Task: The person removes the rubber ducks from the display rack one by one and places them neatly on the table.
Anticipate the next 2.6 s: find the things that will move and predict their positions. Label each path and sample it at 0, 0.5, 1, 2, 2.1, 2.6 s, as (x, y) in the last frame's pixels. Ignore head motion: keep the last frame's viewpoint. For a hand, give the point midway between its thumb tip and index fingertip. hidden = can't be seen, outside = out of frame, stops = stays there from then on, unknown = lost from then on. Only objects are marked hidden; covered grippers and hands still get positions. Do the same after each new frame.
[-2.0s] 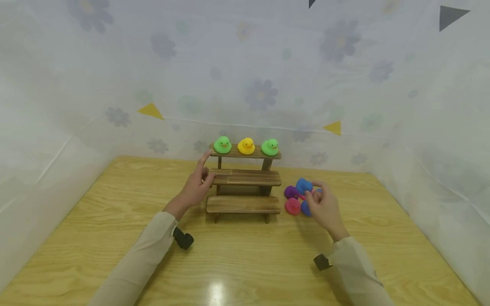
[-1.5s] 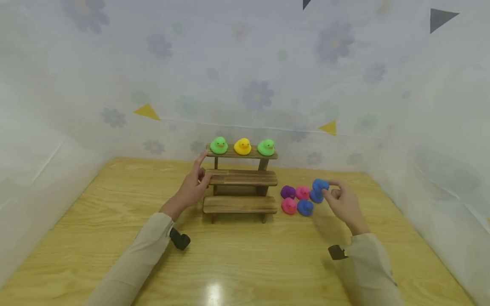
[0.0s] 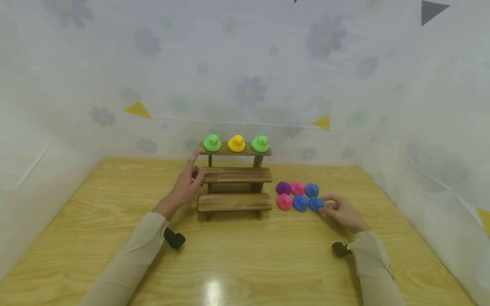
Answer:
right hand: (320, 206) (322, 204) (318, 193) (286, 165) (283, 161) (275, 147)

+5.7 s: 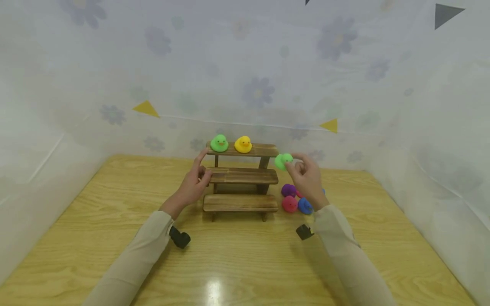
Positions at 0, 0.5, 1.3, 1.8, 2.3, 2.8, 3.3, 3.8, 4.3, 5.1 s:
green rubber duck: (284, 162) (290, 173) (297, 199) (295, 210) (292, 216) stops
right hand: (288, 160) (295, 172) (302, 197) (298, 209) (294, 215) (295, 216) (299, 218) (300, 219) (302, 212) (294, 191)

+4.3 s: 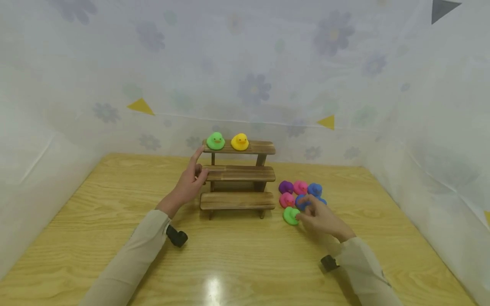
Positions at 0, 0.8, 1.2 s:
right hand: (299, 209) (291, 188) (286, 180)

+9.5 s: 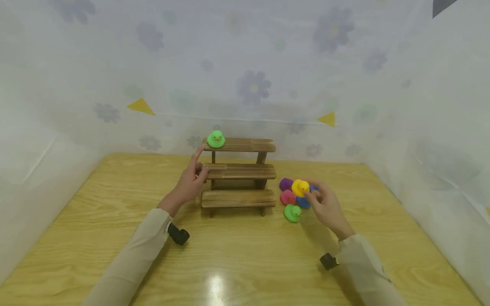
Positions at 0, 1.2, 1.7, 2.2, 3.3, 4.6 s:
yellow rubber duck: (300, 188) (311, 207) (310, 212) stops
right hand: (307, 189) (316, 206) (315, 211) (316, 214) (310, 198) (276, 185)

